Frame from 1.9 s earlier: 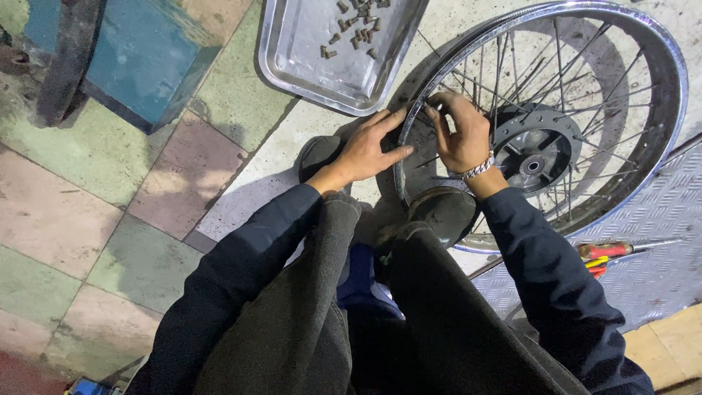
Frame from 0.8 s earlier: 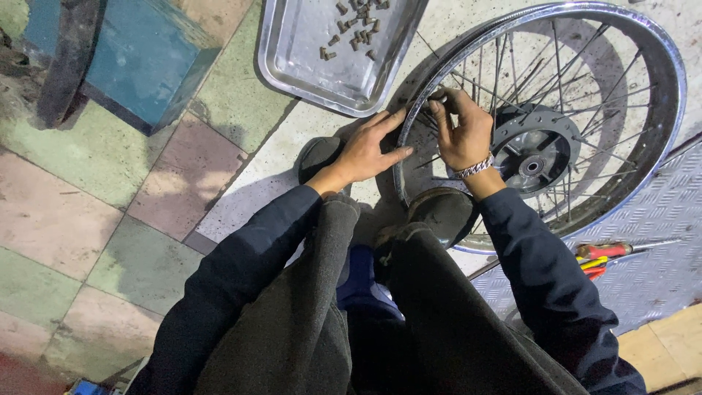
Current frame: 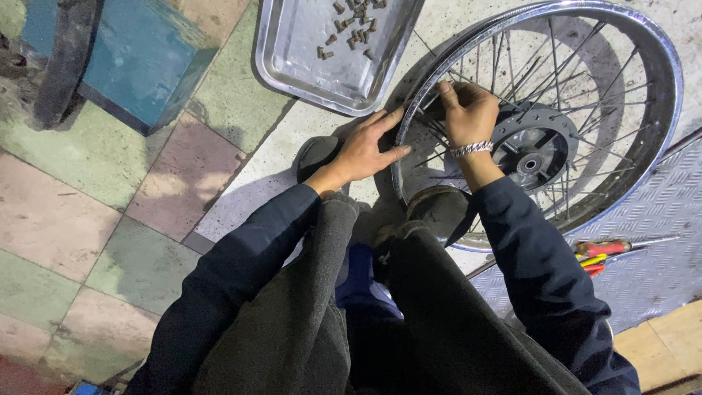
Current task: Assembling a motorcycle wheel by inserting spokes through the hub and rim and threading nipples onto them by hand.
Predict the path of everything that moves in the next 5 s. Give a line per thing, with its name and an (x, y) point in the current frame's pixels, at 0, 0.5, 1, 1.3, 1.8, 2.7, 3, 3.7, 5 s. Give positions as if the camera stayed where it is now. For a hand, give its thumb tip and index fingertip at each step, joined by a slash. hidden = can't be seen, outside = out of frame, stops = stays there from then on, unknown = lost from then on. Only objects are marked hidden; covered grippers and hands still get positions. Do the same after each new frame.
small metal spoke wrench: (448, 88) (426, 110) (446, 87) (435, 94) (447, 94) (444, 96) (445, 95) (447, 101) (450, 88)
right hand: (442, 83)/(445, 90) (420, 113)/(425, 101) (439, 86)/(442, 94) (428, 95)/(430, 102) (439, 92)/(441, 95) (438, 99)/(440, 91) (440, 92)/(438, 97) (436, 100)/(441, 95) (447, 84)/(444, 99)

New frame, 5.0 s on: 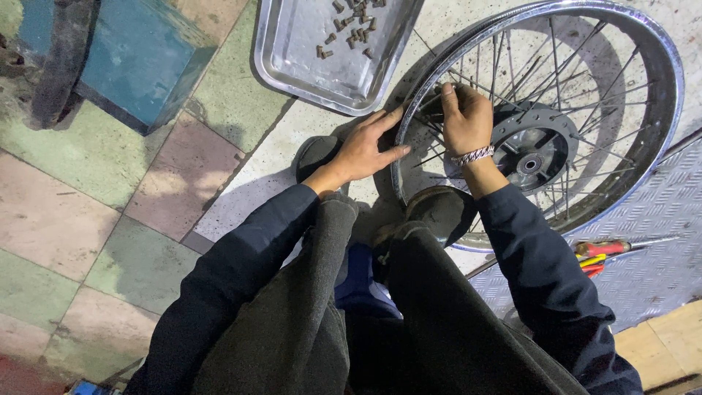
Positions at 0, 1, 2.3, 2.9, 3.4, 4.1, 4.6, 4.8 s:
small metal spoke wrench: (450, 88) (441, 86) hidden (435, 100) (447, 99) (424, 111) (435, 110) (440, 121)
left hand: (406, 152)/(407, 108) (405, 152)/(405, 107) (407, 153)/(407, 108) (406, 153)/(405, 109) (405, 154)/(405, 109) (403, 156)/(403, 114) (400, 151)/(400, 107) (386, 129)/(381, 113)
right hand: (447, 84)/(444, 99) (436, 84)/(436, 93) (427, 95)/(433, 87) (439, 113)/(445, 104) (437, 101)/(440, 104) (413, 112)/(422, 102) (437, 97)/(443, 92) (433, 117)/(441, 115)

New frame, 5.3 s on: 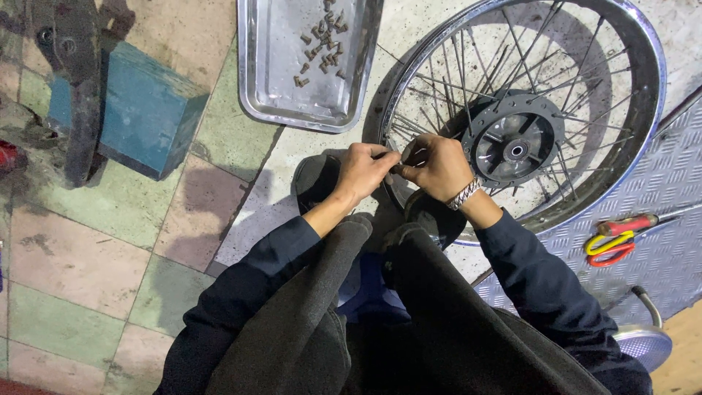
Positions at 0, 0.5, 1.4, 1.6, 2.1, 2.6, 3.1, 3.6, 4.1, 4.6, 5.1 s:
small metal spoke wrench: (395, 156) (369, 177) (397, 134) (393, 135) (402, 122) (401, 127) (400, 132) (398, 137) (392, 136) (392, 134) (401, 127)
left hand: (397, 157)/(396, 165) (351, 194)/(349, 186) (397, 142)/(388, 154) (395, 144)/(383, 157) (403, 111)/(395, 117) (399, 91)/(396, 84) (404, 101)/(393, 98) (401, 146)/(384, 158) (394, 148)/(379, 162) (393, 142)/(376, 154) (413, 90)/(405, 96)
right hand: (401, 171)/(411, 161) (421, 129)/(409, 127) (406, 126)/(396, 131) (401, 129)/(392, 131) (394, 131)/(387, 129) (380, 135)/(383, 135) (392, 140)/(389, 141) (408, 134)/(396, 129) stops

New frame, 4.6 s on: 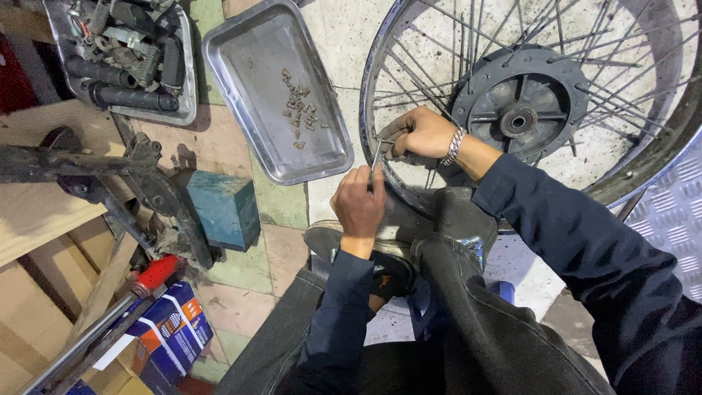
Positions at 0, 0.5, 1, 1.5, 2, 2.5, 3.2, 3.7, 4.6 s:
small metal spoke wrench: (376, 157) (377, 150) (377, 143) (382, 158) (380, 158) (377, 150) (371, 149) (348, 147) (360, 168)
left hand: (377, 165)/(371, 180) (372, 113)/(371, 120) (365, 138)/(364, 147) (392, 169)/(381, 184) (386, 168)/(380, 180) (380, 155)/(378, 167) (370, 144)/(372, 152) (356, 138)/(354, 141) (371, 156)/(361, 149)
right hand: (396, 151)/(384, 142) (401, 147)/(389, 139) (398, 145)/(391, 147) (397, 143)/(389, 140) (395, 148)/(387, 139) (395, 148)/(387, 139) (399, 146)/(389, 140) (377, 134)/(383, 129) (383, 131)/(387, 122)

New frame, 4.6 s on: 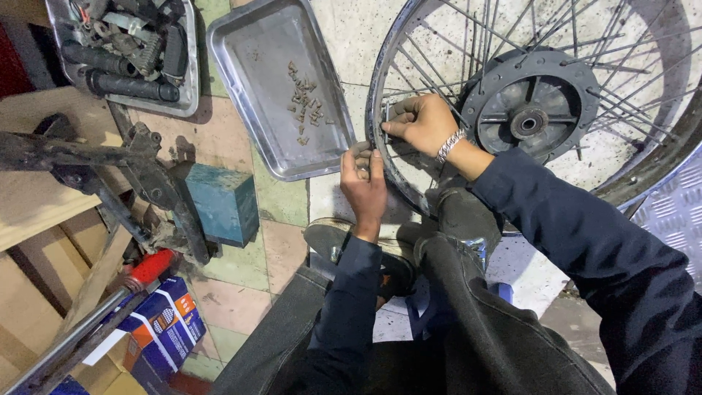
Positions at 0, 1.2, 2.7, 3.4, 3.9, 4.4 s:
small metal spoke wrench: (363, 165) (359, 167) (388, 166) (385, 152) (383, 151) hidden
left hand: (375, 153)/(365, 146) (369, 157)/(366, 152) (392, 171)/(383, 163) (386, 161)/(382, 175) (388, 162)/(381, 177) (380, 111)/(377, 122)
right hand: (388, 128)/(392, 120) (390, 148)/(384, 133) (395, 156)/(398, 151) (400, 132)/(397, 135) (393, 130)/(390, 127) (400, 140)/(392, 132)

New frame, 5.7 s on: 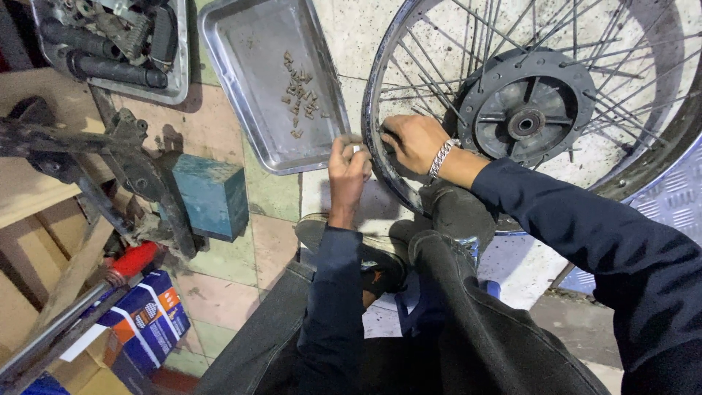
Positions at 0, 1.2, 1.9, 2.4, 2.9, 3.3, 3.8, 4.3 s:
small metal spoke wrench: (356, 149) hidden hidden hidden hidden (368, 135) (398, 110) (371, 129)
left hand: (364, 151)/(359, 140) (366, 135)/(369, 120) (362, 102)/(367, 109) (365, 119)/(374, 102) (368, 109)/(377, 102) (355, 133)/(356, 114) (366, 139)/(350, 125) (369, 138)/(357, 125)
right hand: (383, 136)/(390, 133) (381, 136)/(394, 139) (391, 103)/(392, 102) (381, 126)/(392, 130) (391, 114)/(397, 113) (381, 168)/(381, 139) (394, 122)/(402, 109) (364, 133)/(361, 122)

